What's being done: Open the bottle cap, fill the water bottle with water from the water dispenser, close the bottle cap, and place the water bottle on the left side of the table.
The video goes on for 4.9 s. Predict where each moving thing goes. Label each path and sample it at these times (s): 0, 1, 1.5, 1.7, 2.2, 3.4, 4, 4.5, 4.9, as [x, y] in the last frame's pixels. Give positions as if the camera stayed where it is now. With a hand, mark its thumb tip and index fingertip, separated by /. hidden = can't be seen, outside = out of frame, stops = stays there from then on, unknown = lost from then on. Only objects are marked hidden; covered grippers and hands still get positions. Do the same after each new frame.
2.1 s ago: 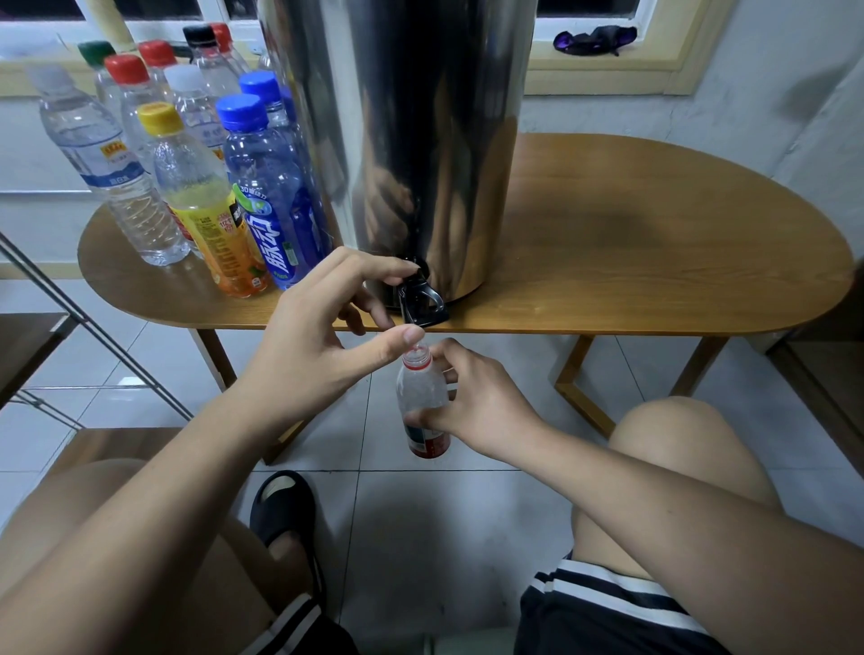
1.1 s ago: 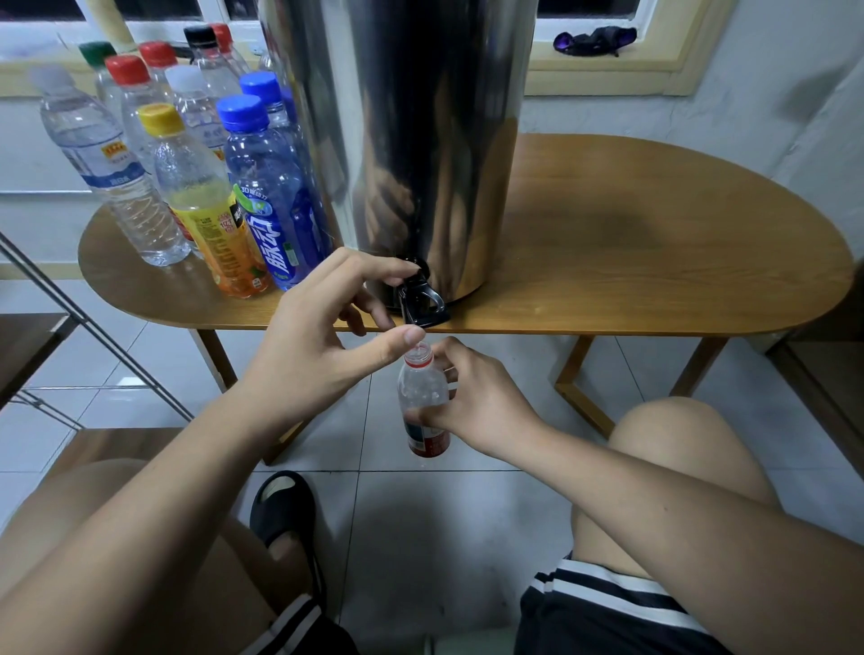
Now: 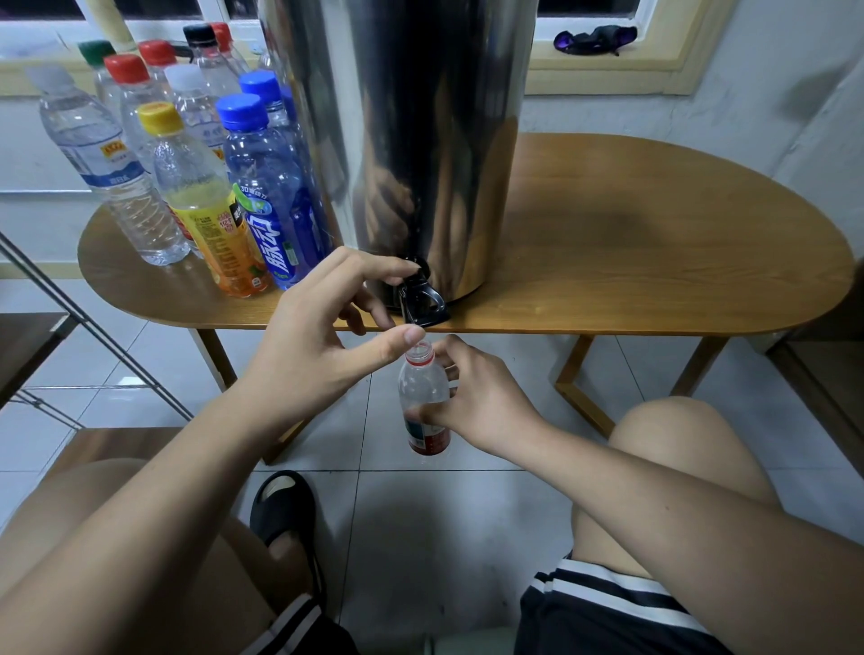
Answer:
red bottle cap: hidden hidden hidden hidden hidden hidden [322, 301] [321, 305] [381, 336]
black dispenser tap lever: [425, 305] [424, 305] [425, 304] [424, 305] [424, 305] [417, 282] [416, 251] stops
left hand: [414, 324]/[410, 270] [414, 325]/[410, 270] [418, 322]/[411, 271] [420, 323]/[414, 274] [424, 328]/[420, 280] [422, 310]/[411, 264] [375, 293]/[363, 254] [340, 312]/[333, 287] [387, 344]/[383, 328]

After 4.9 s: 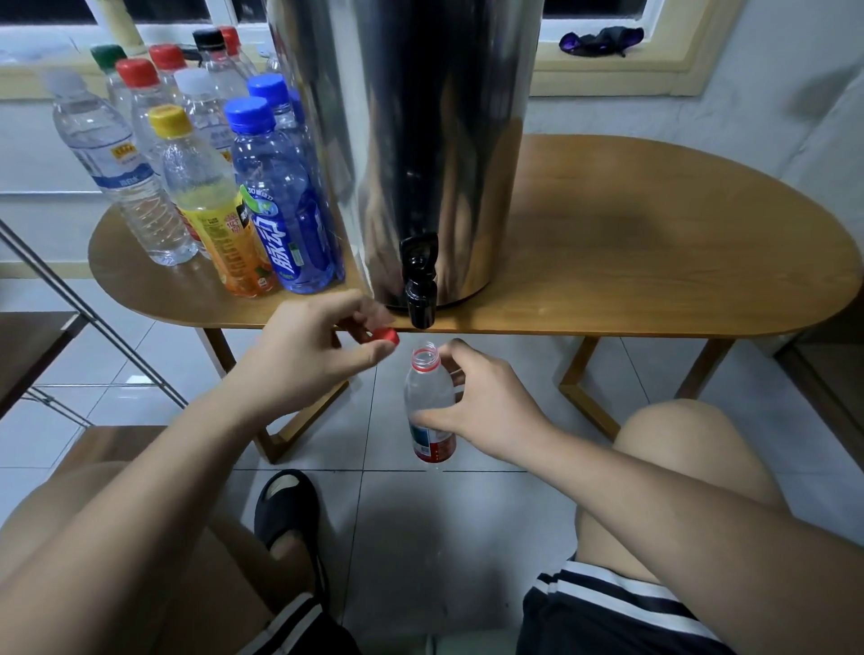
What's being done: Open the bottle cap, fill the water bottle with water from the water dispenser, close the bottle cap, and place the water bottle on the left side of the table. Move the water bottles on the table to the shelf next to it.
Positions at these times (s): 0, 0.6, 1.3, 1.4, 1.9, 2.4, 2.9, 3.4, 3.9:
small clear bottle with red and blue label: [431, 408] [421, 425] [422, 425] [423, 423] [426, 424] [403, 418] [254, 366] [112, 269] outside
red bottle cap: [385, 336] [410, 371] [416, 372] [413, 370] [413, 373] [393, 355] [214, 279] [36, 161] outside
white-capped bottle with blue label: [124, 170] [124, 170] [124, 170] [124, 170] [124, 170] [124, 170] [124, 170] [113, 154] outside
left hand: [391, 344]/[387, 329] [424, 387]/[418, 367] [418, 390]/[431, 362] [432, 390]/[418, 362] [424, 390]/[422, 371] [382, 356]/[366, 330] [148, 228]/[124, 221] [154, 190]/[115, 175] outside
right hand: [411, 414]/[429, 365] [400, 433]/[416, 385] [401, 431]/[413, 376] [403, 430]/[419, 384] [405, 433]/[419, 387] [382, 424]/[399, 368] [232, 370]/[250, 311] [77, 271]/[101, 210] outside

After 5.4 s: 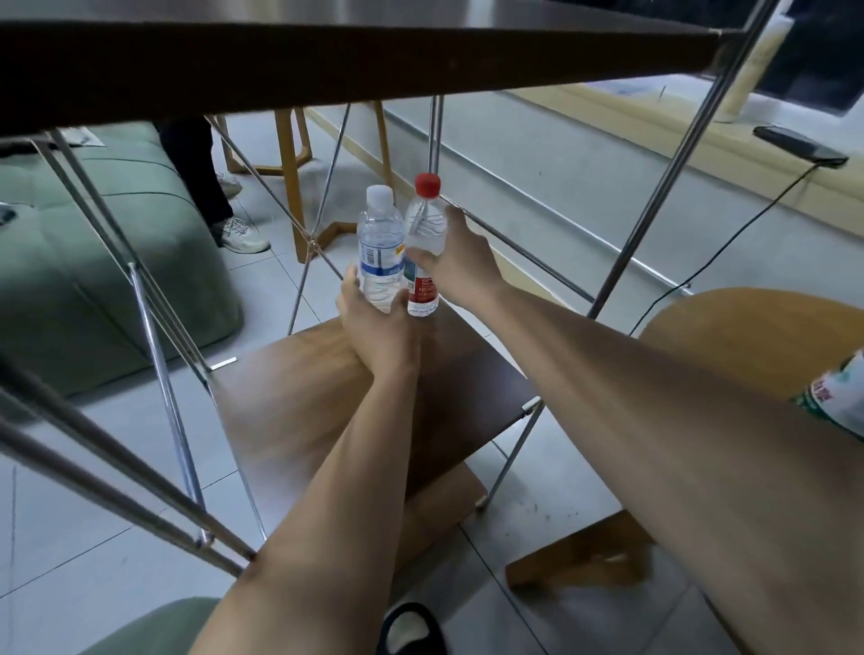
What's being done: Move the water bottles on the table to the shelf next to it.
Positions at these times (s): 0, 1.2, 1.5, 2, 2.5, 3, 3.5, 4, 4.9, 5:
red-capped bottle with red and white label: outside outside outside outside [784, 480] [443, 371] [377, 315] [338, 282] [341, 291] [341, 291]
yellow-capped juice bottle: outside outside outside outside outside [652, 446] [470, 314] [448, 271] stops
left hand: [404, 291]/[355, 265] outside outside outside [789, 563]/[733, 452] [465, 415]/[432, 375] [403, 343]/[365, 314] [368, 322]/[317, 289] [541, 414]/[514, 379] [592, 451]/[568, 410]
right hand: [411, 249]/[438, 213] outside outside outside outside [578, 474]/[640, 458] [442, 348]/[472, 333] [427, 306]/[453, 294] [624, 439]/[657, 425] [692, 483]/[725, 467]

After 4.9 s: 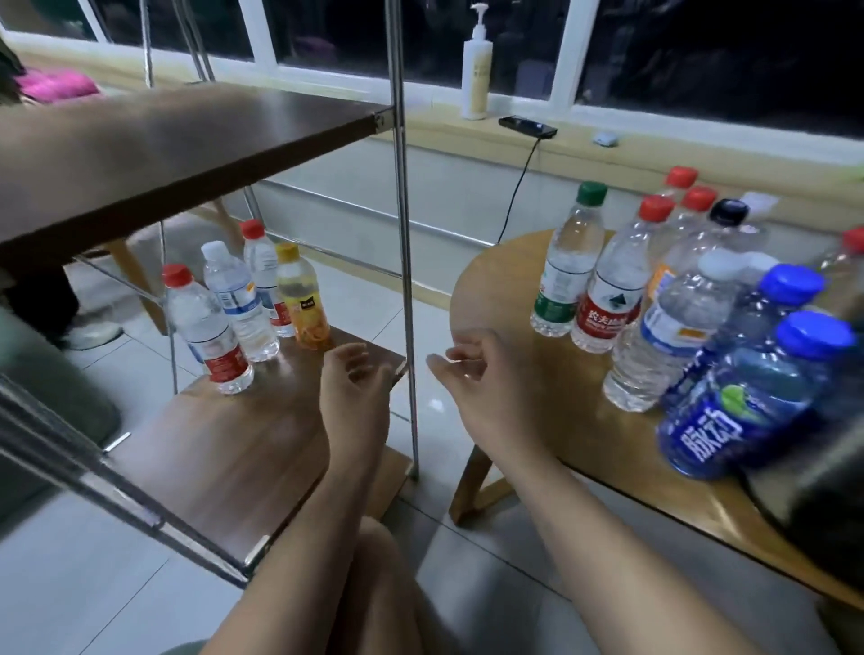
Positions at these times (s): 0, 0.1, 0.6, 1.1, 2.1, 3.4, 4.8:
white-capped bottle with blue label: [671, 334] [671, 334] [671, 334] [675, 335] [371, 352] [264, 306] [281, 322]
green-capped bottle with green label: [567, 262] [567, 262] [567, 262] [567, 262] [565, 266] [324, 303] [343, 312]
left hand: [390, 364]/[365, 348] [426, 373]/[404, 354] [641, 397]/[604, 356] [682, 374]/[660, 336] [395, 377]/[366, 353] [298, 334]/[250, 322] [626, 317]/[589, 291]
right hand: [430, 354]/[451, 339] [464, 361]/[487, 347] [665, 436]/[698, 420] [691, 401]/[721, 384] [554, 202]/[577, 223] [300, 259]/[320, 258] [702, 244]/[720, 233]

